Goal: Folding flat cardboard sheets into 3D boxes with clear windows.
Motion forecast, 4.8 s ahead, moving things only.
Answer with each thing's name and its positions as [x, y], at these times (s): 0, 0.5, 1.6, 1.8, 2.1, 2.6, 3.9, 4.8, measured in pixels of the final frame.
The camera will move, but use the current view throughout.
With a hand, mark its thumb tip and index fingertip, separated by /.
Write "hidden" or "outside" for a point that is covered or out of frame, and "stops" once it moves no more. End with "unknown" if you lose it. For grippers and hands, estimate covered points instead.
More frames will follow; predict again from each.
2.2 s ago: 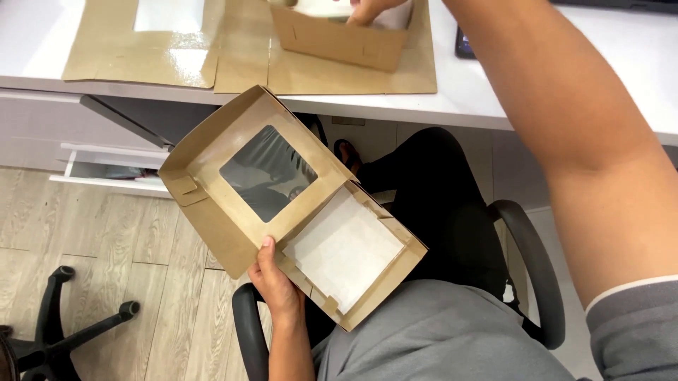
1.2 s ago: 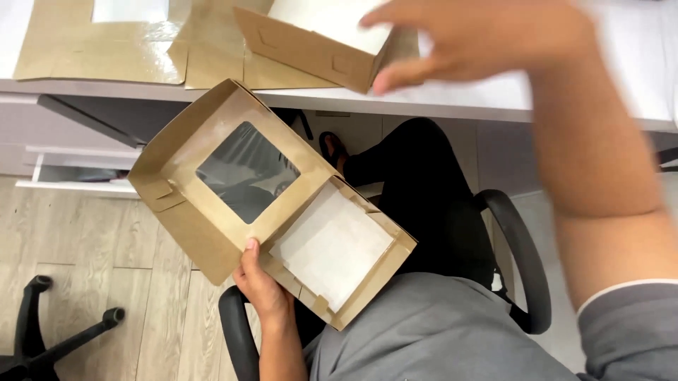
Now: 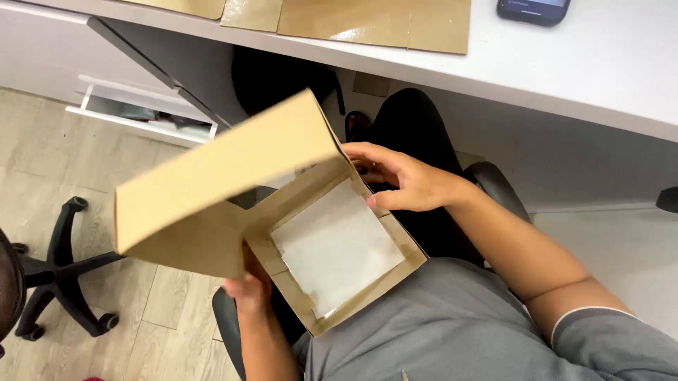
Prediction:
brown cardboard window box with white liner: [281, 217] [291, 210] [372, 243] [362, 194] [308, 169] [353, 149] [339, 247] [350, 236]
left hand: [224, 291]/[242, 201] [244, 283]/[246, 232] [294, 265]/[280, 205] [300, 240]/[272, 179] [290, 218]/[272, 173] [303, 248]/[306, 209] [302, 244]/[310, 193] [300, 198]/[284, 153]
right hand: [364, 202]/[333, 146] [377, 178]/[350, 151] [428, 222]/[406, 165] [427, 205]/[426, 136] [499, 234]/[437, 152] [448, 228]/[420, 170] [472, 131]/[436, 102] [416, 280]/[437, 245]

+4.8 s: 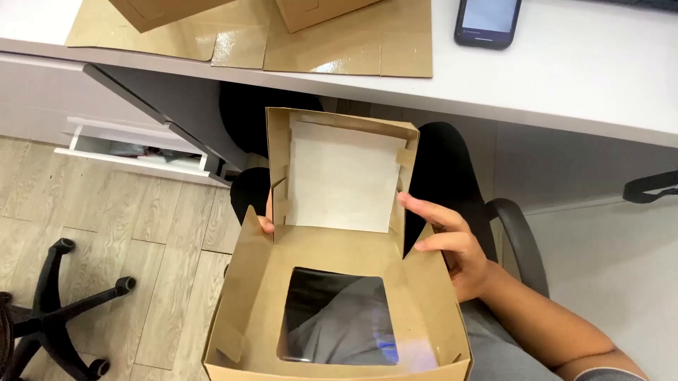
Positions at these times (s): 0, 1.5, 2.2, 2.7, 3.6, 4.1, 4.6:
brown cardboard window box with white liner: [339, 249] [349, 191] [345, 200] [342, 191] [337, 194] [350, 194] [351, 194]
left hand: [290, 218]/[273, 178] [293, 250]/[263, 190] [312, 251]/[288, 203] [320, 245]/[296, 201] [302, 234]/[287, 194] [318, 235]/[299, 198] [320, 233]/[286, 198]
right hand: [403, 284]/[418, 249] [403, 236]/[423, 197] [400, 246]/[411, 170] [410, 227]/[423, 169] [392, 235]/[399, 185] [409, 219]/[402, 189] [403, 209]/[406, 160]

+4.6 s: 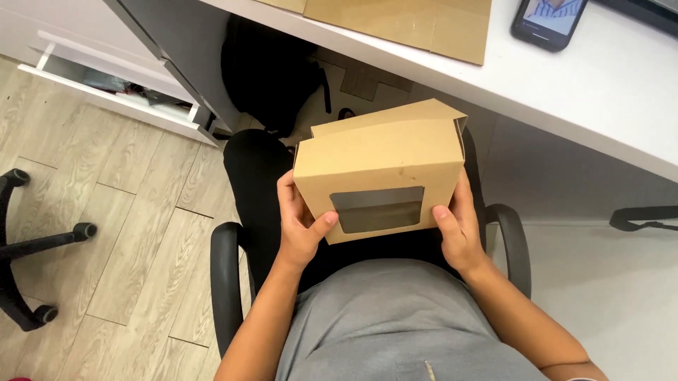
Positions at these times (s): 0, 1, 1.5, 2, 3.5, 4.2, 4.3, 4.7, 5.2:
brown cardboard window box with white liner: [379, 175] [369, 207] [372, 208] [378, 211] [367, 203] [370, 205] [369, 205] [366, 209] [397, 190]
left hand: [341, 211]/[306, 167] [339, 217]/[321, 170] [338, 220]/[323, 164] [349, 225]/[331, 179] [344, 215]/[321, 174] [350, 216]/[328, 173] [349, 216]/[325, 171] [340, 213]/[316, 161] [346, 222]/[312, 165]
right hand: [432, 200]/[444, 150] [418, 237]/[442, 168] [423, 235]/[427, 168] [435, 245]/[444, 194] [415, 221]/[432, 172] [415, 223]/[429, 174] [414, 222]/[430, 172] [418, 205]/[419, 164] [459, 180]/[476, 127]

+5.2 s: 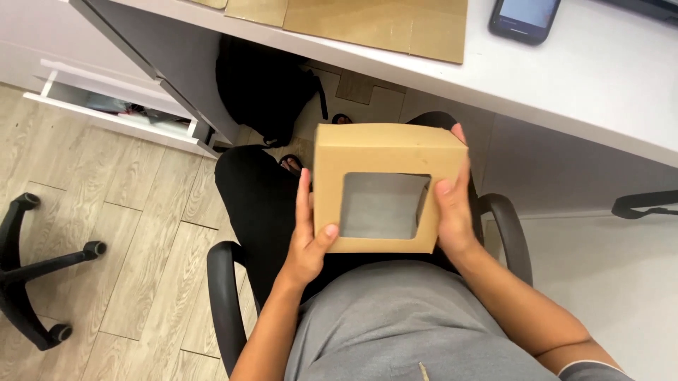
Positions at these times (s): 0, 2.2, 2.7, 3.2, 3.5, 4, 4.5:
brown cardboard window box with white liner: hidden outside outside outside outside [183, 78] [137, 135]
left hand: [338, 225]/[303, 172] [134, 351]/[140, 321] [176, 307]/[177, 286] [238, 249]/[248, 240] [233, 198]/[225, 142] [230, 148]/[181, 104] [176, 194]/[163, 152]

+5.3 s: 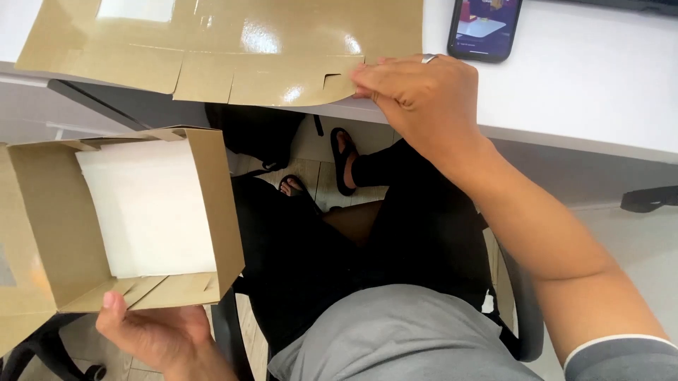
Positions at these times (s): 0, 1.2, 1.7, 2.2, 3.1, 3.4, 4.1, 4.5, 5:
brown cardboard window box with white liner: [106, 228] [106, 228] [40, 148] [5, 88] [191, 37] [224, 39] [218, 39] stops
flat cardboard box sheet with clear window: [228, 44] [180, 37] [270, 53] [277, 157] [271, 180] [250, 205] [280, 266] [269, 291] [59, 309]
left hand: [115, 294]/[78, 249] [109, 296]/[92, 242] outside outside [122, 55]/[91, 29] [195, 17]/[167, 1] [8, 279]/[35, 280] [188, 312]/[189, 298] outside
right hand: [378, 72]/[358, 90] outside/[473, 23] [508, 90]/[475, 85] [399, 325]/[388, 334] [367, 376]/[344, 380] outside outside outside [357, 222]/[348, 160]

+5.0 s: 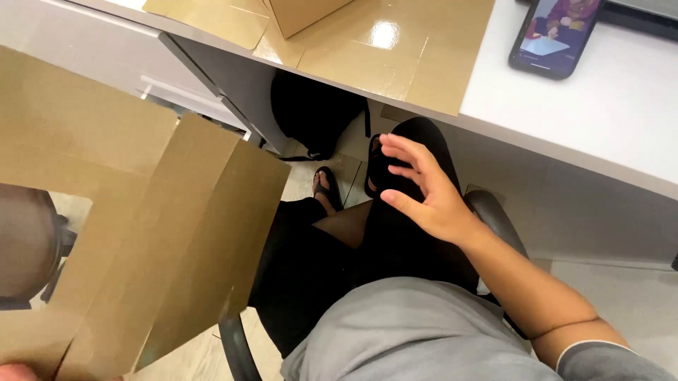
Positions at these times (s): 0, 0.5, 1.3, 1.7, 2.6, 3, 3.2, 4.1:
flat cardboard box sheet with clear window: [122, 217] [212, 140] [345, 123] [338, 129] [350, 123] [352, 121] [354, 129] [367, 122]
left hand: outside/[10, 364] [59, 298]/[0, 246] [236, 235]/[291, 213] [302, 269]/[335, 246] [354, 242]/[354, 239] [354, 242]/[355, 243] [353, 249]/[360, 254] [353, 246]/[363, 259]
right hand: [383, 193]/[388, 136] [393, 226]/[387, 220] [457, 182]/[449, 182] [457, 186]/[450, 185] [479, 258]/[406, 240] [422, 278]/[398, 239] [418, 243]/[407, 238] [449, 225]/[434, 242]

